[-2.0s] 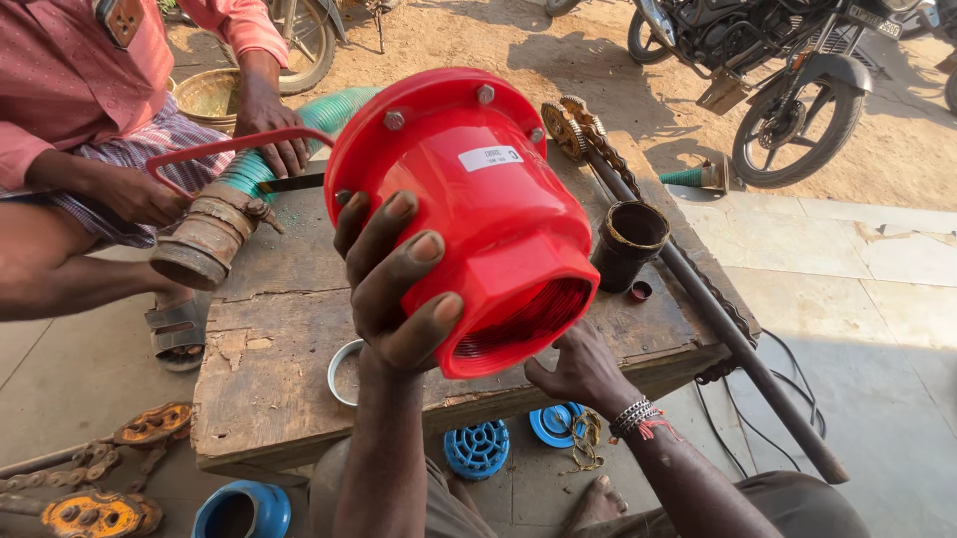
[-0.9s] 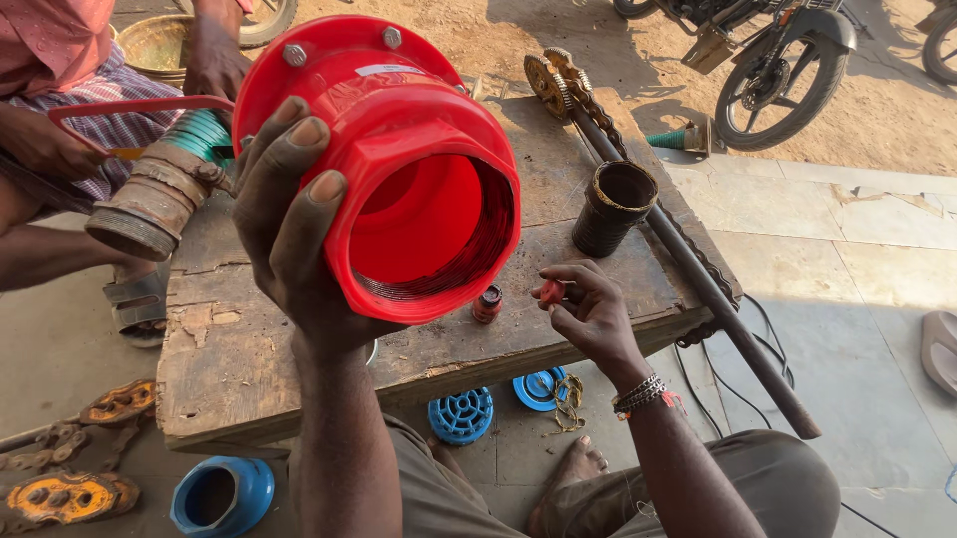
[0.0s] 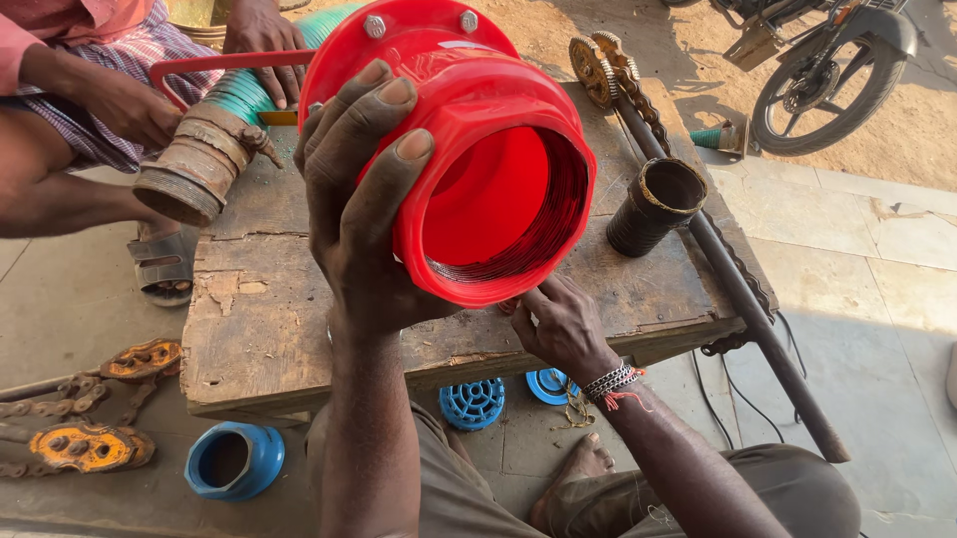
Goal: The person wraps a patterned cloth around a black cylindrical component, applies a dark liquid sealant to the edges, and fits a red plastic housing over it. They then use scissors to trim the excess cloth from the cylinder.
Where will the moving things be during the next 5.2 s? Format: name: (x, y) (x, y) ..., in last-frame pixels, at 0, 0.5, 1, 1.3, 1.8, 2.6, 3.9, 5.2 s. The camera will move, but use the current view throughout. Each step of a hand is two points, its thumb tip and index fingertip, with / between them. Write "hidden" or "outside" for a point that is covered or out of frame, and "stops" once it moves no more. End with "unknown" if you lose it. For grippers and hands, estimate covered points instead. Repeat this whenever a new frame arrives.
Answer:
red plastic valve housing: (456, 149) (463, 155) (364, 153) (360, 145) (460, 197) (584, 300) (591, 302) (589, 295)
black ribbed cylindrical pipe fitting: (656, 206) (656, 206) (656, 206) (656, 206) (656, 206) (660, 216) (736, 403) (703, 378)
small red sealant bottle: (507, 308) (509, 294) (512, 281) (542, 223) (541, 170) stops
small red bottle cap: (521, 287) (517, 279) (514, 272) (555, 208) (549, 151) stops
stained yellow-brown cloth strip: (670, 211) (670, 211) (670, 211) (670, 211) (670, 211) (664, 224) (739, 387) (711, 355)
left hand: (541, 247)/(420, 149) (533, 251)/(418, 142) (460, 249)/(260, 125) (457, 234)/(260, 109) (510, 278)/(407, 114) (588, 343)/(576, 230) (588, 382)/(630, 287) (598, 246)/(584, 218)
right hand: (520, 304)/(520, 296) (498, 323)/(498, 293) (514, 285)/(512, 260) (560, 205)/(548, 206) (564, 148)/(567, 149) (595, 247)/(653, 215) (665, 449)/(715, 390) (629, 414)/(681, 365)

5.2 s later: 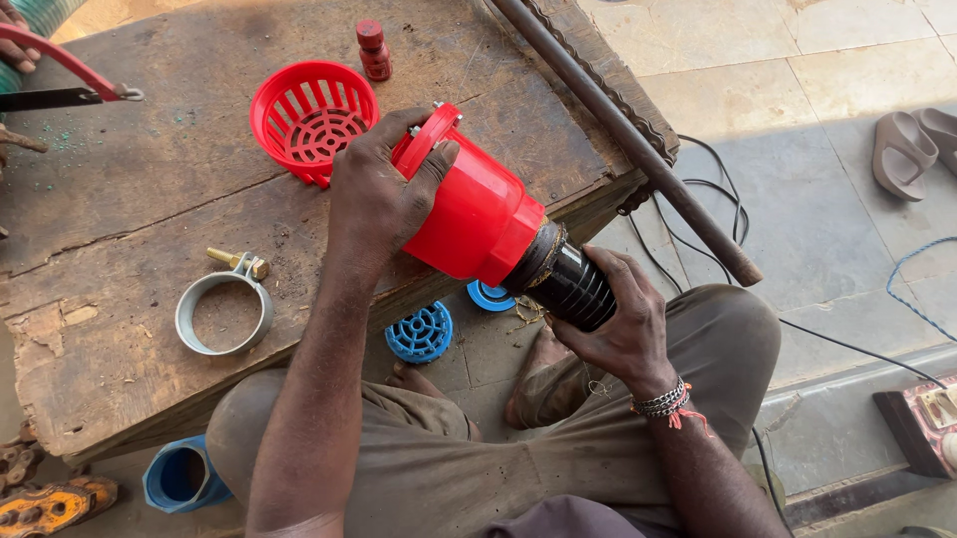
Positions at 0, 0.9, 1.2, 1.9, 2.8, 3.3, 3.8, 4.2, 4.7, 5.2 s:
red plastic valve housing: (464, 205) (467, 197) (468, 196) (471, 195) (465, 196) (469, 194) (466, 187) stops
black ribbed cylindrical pipe fitting: (562, 279) (558, 260) (560, 251) (557, 262) (566, 258) (567, 244) (551, 237) (575, 241) (565, 237) (566, 230)
stained yellow-brown cloth strip: (547, 259) (546, 236) (547, 226) (541, 234) (551, 228) (561, 215) (544, 214) (581, 213) (570, 211) (568, 206)
left hand: (451, 145)/(430, 114) (454, 143)/(436, 117) (453, 144)/(438, 115) (456, 144)/(440, 113) (452, 141)/(440, 113) (452, 144)/(439, 117) (449, 132)/(442, 112) (458, 128)/(446, 107) (454, 121)/(443, 104) (450, 116)/(423, 110)
right hand: (549, 313)/(586, 248) (547, 306)/(580, 239) (548, 310)/(575, 239) (577, 304)/(539, 282) (562, 333)/(558, 248) (555, 327)/(566, 237) (550, 315)/(563, 236) (554, 320)/(569, 226) (552, 310)/(566, 225) (556, 301)/(568, 221)

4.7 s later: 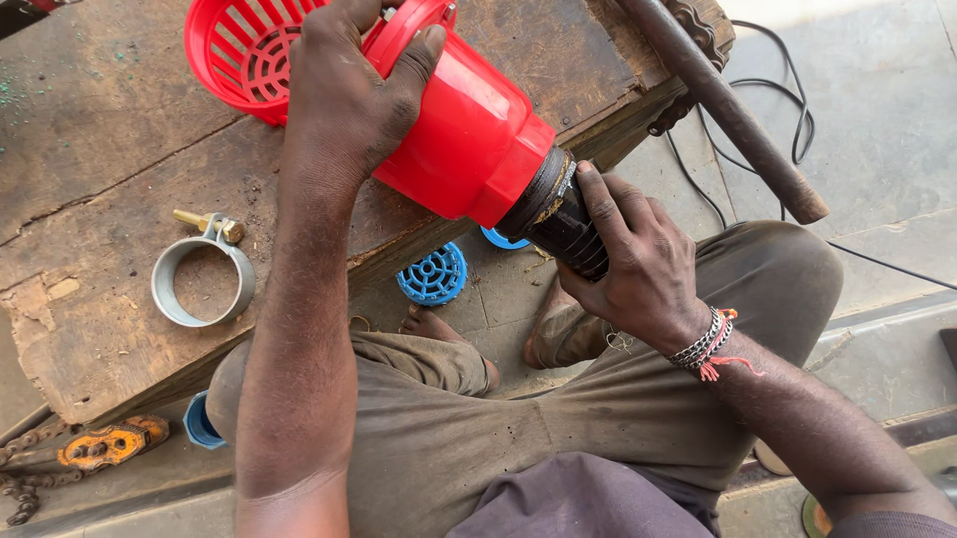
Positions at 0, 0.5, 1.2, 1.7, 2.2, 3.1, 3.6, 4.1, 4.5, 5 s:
red plastic valve housing: (458, 123) (458, 122) (468, 132) (460, 126) (454, 128) (457, 131) (478, 139) (505, 137) stops
black ribbed cylindrical pipe fitting: (558, 215) (565, 208) (562, 210) (562, 218) (568, 231) (599, 222) (673, 231) (654, 264) (680, 293) (677, 298)
stained yellow-brown cloth strip: (550, 197) (559, 190) (558, 193) (557, 206) (542, 212) (589, 207) (677, 239) (669, 297) stops
left hand: (433, 35)/(418, 11) (427, 28)/(394, 21) (438, 43)/(426, 20) (428, 55)/(417, 16) (427, 47)/(413, 16) (430, 47)/(404, 9) (458, 103)/outside (676, 274)/(705, 234) (691, 308)/(705, 246) (690, 322)/(688, 256)
right hand: (568, 264)/(585, 165) (573, 254)/(586, 160) (553, 250)/(585, 161) (560, 264)/(580, 166) (571, 270)/(546, 210) (615, 275)/(596, 182) (673, 300)/(679, 181) (652, 340)/(652, 210) (636, 349)/(632, 230) (631, 356)/(640, 239)

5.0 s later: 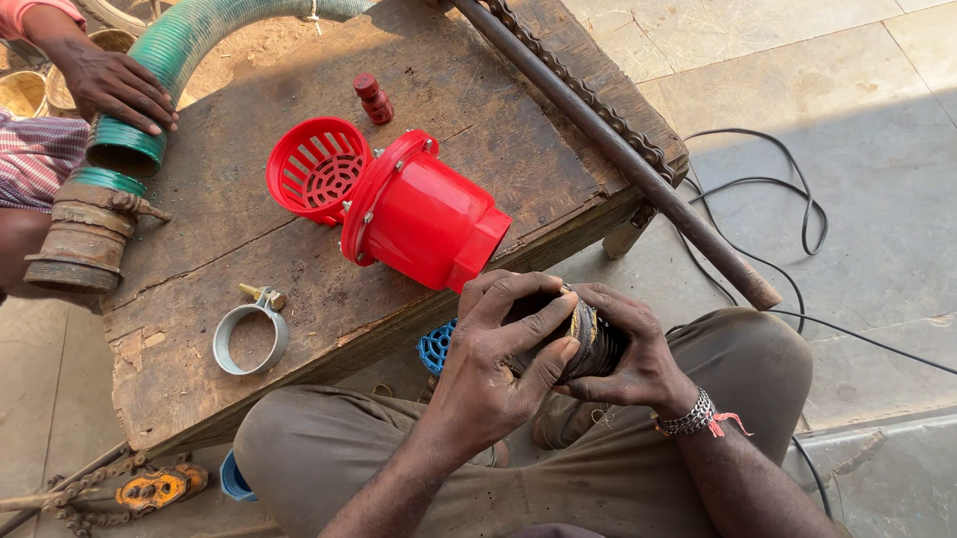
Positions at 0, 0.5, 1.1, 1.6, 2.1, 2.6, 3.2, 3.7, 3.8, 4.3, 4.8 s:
red plastic valve housing: (422, 212) (422, 212) (408, 196) (357, 180) stops
black ribbed cylindrical pipe fitting: (583, 338) (557, 339) (562, 171) (547, 169) (531, 161) stops
stained yellow-brown cloth strip: (580, 336) (567, 347) (566, 207) (550, 187) (544, 189) (545, 194) (551, 191) (549, 185) (549, 186) (553, 187) (533, 191)
left hand: (575, 351)/(575, 301) (543, 358)/(537, 282) (473, 269)/(486, 222) (503, 242)/(497, 197) (521, 201)/(531, 182) (526, 213)/(529, 192) (526, 222)/(533, 191) (524, 221)/(524, 189) (524, 222)/(523, 191) (529, 207)/(525, 184) (508, 161)/(502, 130)
right hand: (562, 391)/(563, 293) (560, 394)/(557, 297) (528, 223)/(580, 141) (537, 232)/(580, 139) (556, 191)/(552, 179) (558, 194)/(561, 193) (570, 203)/(570, 197) (567, 152)/(593, 163) (573, 151)/(591, 163) (592, 143)/(592, 175) (558, 154)/(586, 147)

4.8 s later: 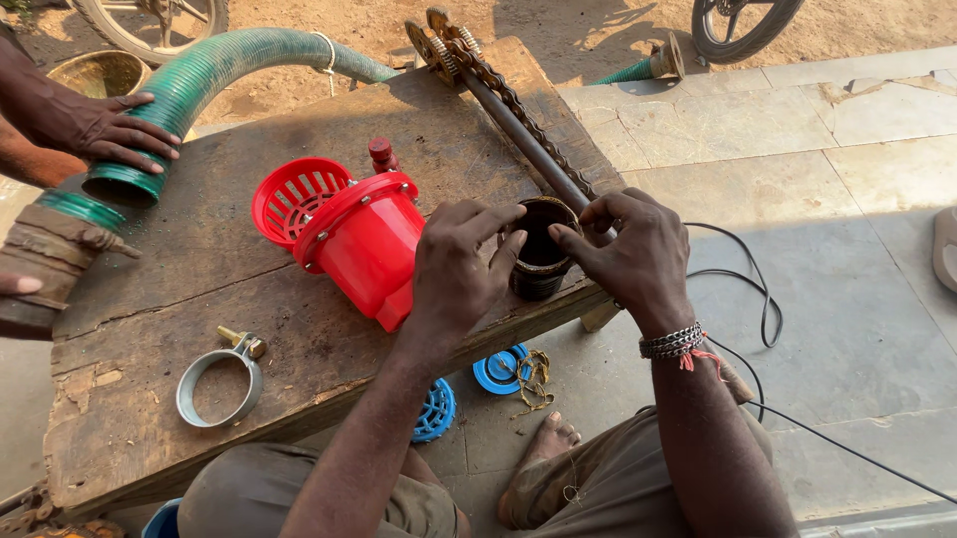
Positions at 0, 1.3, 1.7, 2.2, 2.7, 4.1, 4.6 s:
stained yellow-brown cloth strip: (540, 269) (545, 273) (561, 270) (531, 269) (525, 270) (528, 278) (542, 282)
left hand: (519, 239)/(516, 210) (508, 270)/(529, 261) (529, 277)/(547, 263) (500, 260)/(517, 255) (506, 260)/(512, 250) (498, 273)/(499, 244) (497, 271)/(498, 246)
right hand: (564, 236)/(590, 231) (563, 289)/(569, 250) (569, 288)/(568, 238) (548, 287)/(547, 265) (534, 281)/(543, 274) (554, 293)/(557, 271) (580, 305)/(603, 219)

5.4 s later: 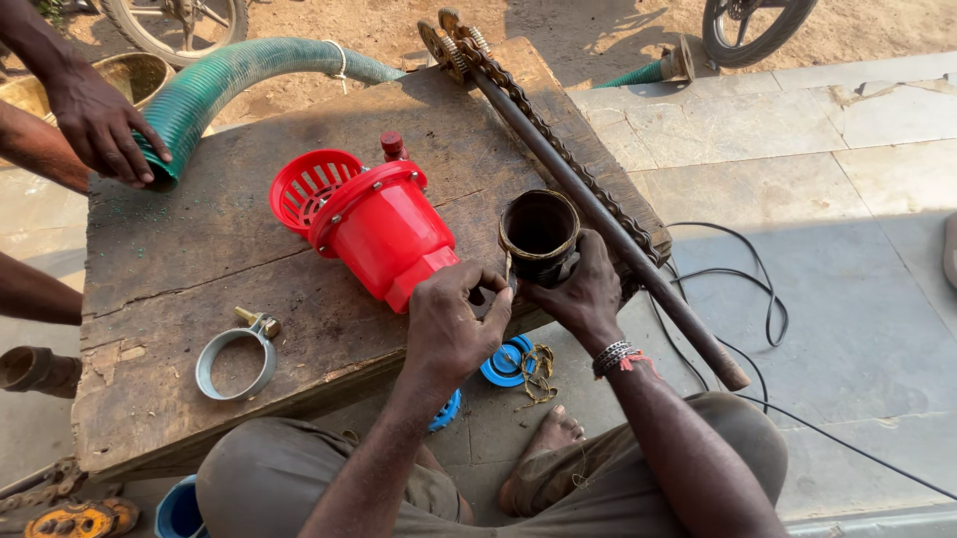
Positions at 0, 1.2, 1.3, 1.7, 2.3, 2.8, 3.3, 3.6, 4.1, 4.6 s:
black ribbed cylindrical pipe fitting: (540, 236) (548, 231) (555, 221) (556, 216) (556, 219) (549, 220) (547, 213) (552, 220) (555, 217) (550, 207)
stained yellow-brown cloth strip: (510, 266) (523, 309) (513, 305) (493, 313) (470, 318) (433, 322) (401, 316) (392, 309) (449, 273) (459, 257)
left hand: (506, 290)/(497, 290) (456, 403)/(440, 345) (451, 408)/(434, 351) (412, 421)/(389, 363) (334, 419)/(296, 365) (254, 428)/(204, 380) (230, 400)/(185, 367) (222, 374)/(185, 352) (286, 310)/(266, 290) (266, 311)/(276, 288)
right hand: (523, 284)/(568, 241) (513, 278)/(552, 212) (516, 271)/(562, 217) (518, 262)/(573, 210) (525, 261)/(567, 198) (523, 264)/(562, 198) (521, 261)/(556, 203) (519, 260)/(562, 215) (535, 275)/(572, 215) (556, 301)/(580, 270)

